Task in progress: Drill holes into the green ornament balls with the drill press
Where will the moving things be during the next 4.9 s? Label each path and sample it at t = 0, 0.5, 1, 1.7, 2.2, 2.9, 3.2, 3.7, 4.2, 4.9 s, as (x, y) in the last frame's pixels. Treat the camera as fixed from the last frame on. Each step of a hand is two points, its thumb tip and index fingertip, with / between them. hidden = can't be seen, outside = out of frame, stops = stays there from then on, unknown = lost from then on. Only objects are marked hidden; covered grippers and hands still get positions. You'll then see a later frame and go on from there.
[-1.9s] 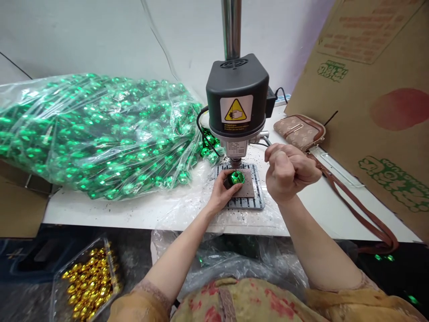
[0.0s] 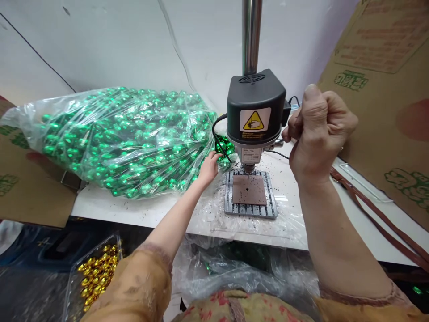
drill press feed lever: (300, 121) (300, 116) (306, 120) (305, 121) (302, 139) (296, 151) (295, 154) (293, 160) (296, 145) (300, 134)
green ornament ball: hidden (210, 156) (233, 182) (246, 184) (248, 184) (248, 184) (248, 184) (248, 184) (248, 184) (230, 191)
left hand: (217, 164)/(223, 156) (215, 159)/(210, 149) (236, 183)/(229, 172) (252, 190)/(244, 176) (255, 191)/(246, 176) (255, 190)/(247, 177) (255, 191)/(247, 177) (255, 190)/(247, 177) (256, 190)/(247, 177) (222, 185)/(231, 186)
right hand: (310, 84)/(307, 123) (311, 88)/(309, 127) (315, 90)/(310, 128) (312, 94)/(306, 130) (307, 117)/(305, 153) (302, 136)/(302, 166) (302, 146)/(306, 172) (293, 157)/(302, 179) (303, 126)/(303, 161) (311, 100)/(312, 138)

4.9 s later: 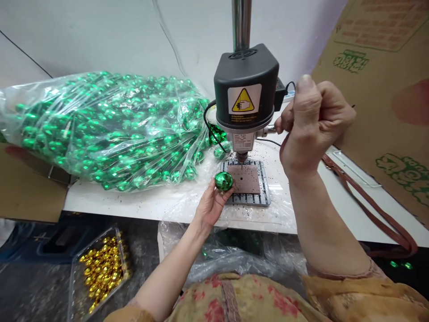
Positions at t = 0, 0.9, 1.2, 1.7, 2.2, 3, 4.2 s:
drill press feed lever: (292, 116) (293, 113) (291, 112) (295, 111) (297, 111) (297, 113) (293, 133)
green ornament ball: (219, 153) (219, 153) (221, 153) (220, 169) (234, 173) (239, 169) (247, 172)
left hand: (214, 175)/(224, 176) (204, 153)/(206, 146) (226, 158)/(229, 150) (218, 172)/(215, 162) (225, 167)/(227, 163) (235, 171)/(229, 165) (247, 181)/(240, 167)
right hand: (304, 75)/(304, 121) (306, 77)/(302, 122) (303, 79)/(302, 125) (306, 81)/(301, 123) (305, 81)/(300, 124) (304, 83)/(299, 123) (299, 115)/(294, 151)

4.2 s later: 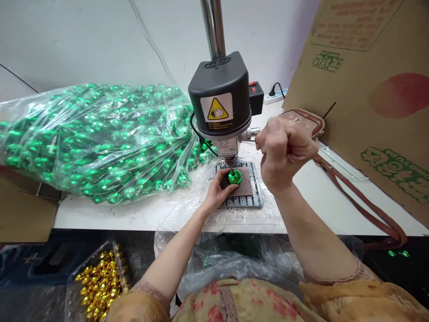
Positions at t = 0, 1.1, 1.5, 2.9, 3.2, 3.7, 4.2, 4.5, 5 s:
drill press feed lever: (269, 138) (265, 151) (265, 154) (266, 124) (267, 124) (267, 127) stops
green ornament ball: hidden hidden hidden (204, 156) (200, 162) (223, 174) (230, 172) stops
left hand: (239, 184)/(232, 170) (239, 184)/(232, 170) (239, 184)/(232, 171) (206, 162)/(211, 153) (199, 159)/(197, 154) (228, 177)/(217, 170) (234, 180)/(224, 168) (234, 180)/(226, 167) (235, 181)/(229, 167)
right hand: (272, 121)/(274, 155) (265, 149)/(277, 171) (264, 156)/(274, 177) (271, 99)/(278, 134) (272, 100)/(276, 134) (272, 102)/(278, 136) (273, 102)/(277, 138) stops

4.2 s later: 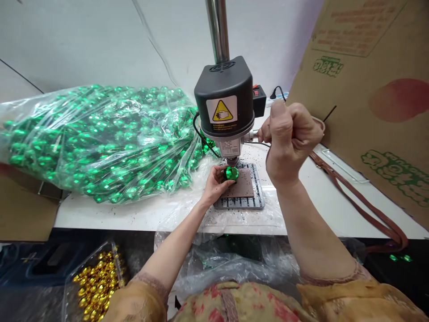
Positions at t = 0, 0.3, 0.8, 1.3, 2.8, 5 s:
drill press feed lever: (269, 129) (270, 129) (270, 130) (270, 130) (268, 150) (266, 130)
left hand: (235, 181)/(226, 169) (235, 181)/(227, 168) (237, 182)/(231, 168) (238, 184)/(230, 169) (242, 186)/(234, 172) unknown
right hand: (276, 105)/(279, 139) (276, 106)/(279, 140) (277, 106)/(279, 141) (276, 107)/(277, 141) (269, 146)/(278, 169) (274, 105)/(280, 141)

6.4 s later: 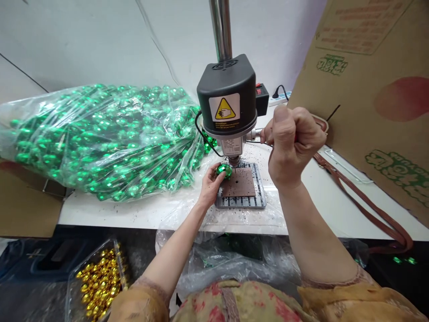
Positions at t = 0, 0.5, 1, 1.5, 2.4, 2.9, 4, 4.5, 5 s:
drill press feed lever: (273, 131) (274, 131) (273, 132) (272, 132) (270, 145) (270, 150) (272, 123) (271, 125) (271, 127)
green ornament ball: (224, 172) (234, 173) (235, 174) (237, 177) (237, 178) (237, 177) (233, 247) hidden hidden
left hand: (226, 171)/(221, 163) (237, 178)/(230, 166) (239, 180)/(232, 169) (242, 185)/(234, 171) (242, 185)/(234, 171) (242, 185)/(235, 171) (239, 267)/(245, 250) (207, 149)/(212, 146) unknown
right hand: (279, 109)/(280, 144) (279, 112)/(279, 146) (279, 114)/(280, 147) (277, 111)/(279, 147) (275, 138)/(280, 165) (271, 147)/(280, 170) (277, 93)/(286, 130) (278, 100)/(282, 136) (276, 104)/(278, 139)

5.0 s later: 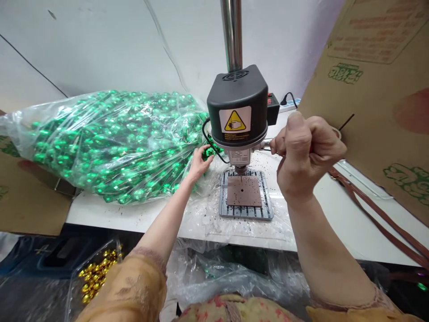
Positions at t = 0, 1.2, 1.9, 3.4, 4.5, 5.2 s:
drill press feed lever: (284, 140) (287, 143) (284, 155) (284, 137) (286, 140) (287, 140)
green ornament ball: hidden (241, 185) (243, 186) (241, 259) hidden hidden
green ornament ball: hidden (214, 165) (214, 165) (214, 165) (228, 186) (243, 186)
right hand: (292, 118)/(292, 153) (295, 122)/(290, 158) (293, 141)/(292, 170) (293, 108)/(298, 147) (297, 114)/(297, 148) (297, 116)/(295, 150)

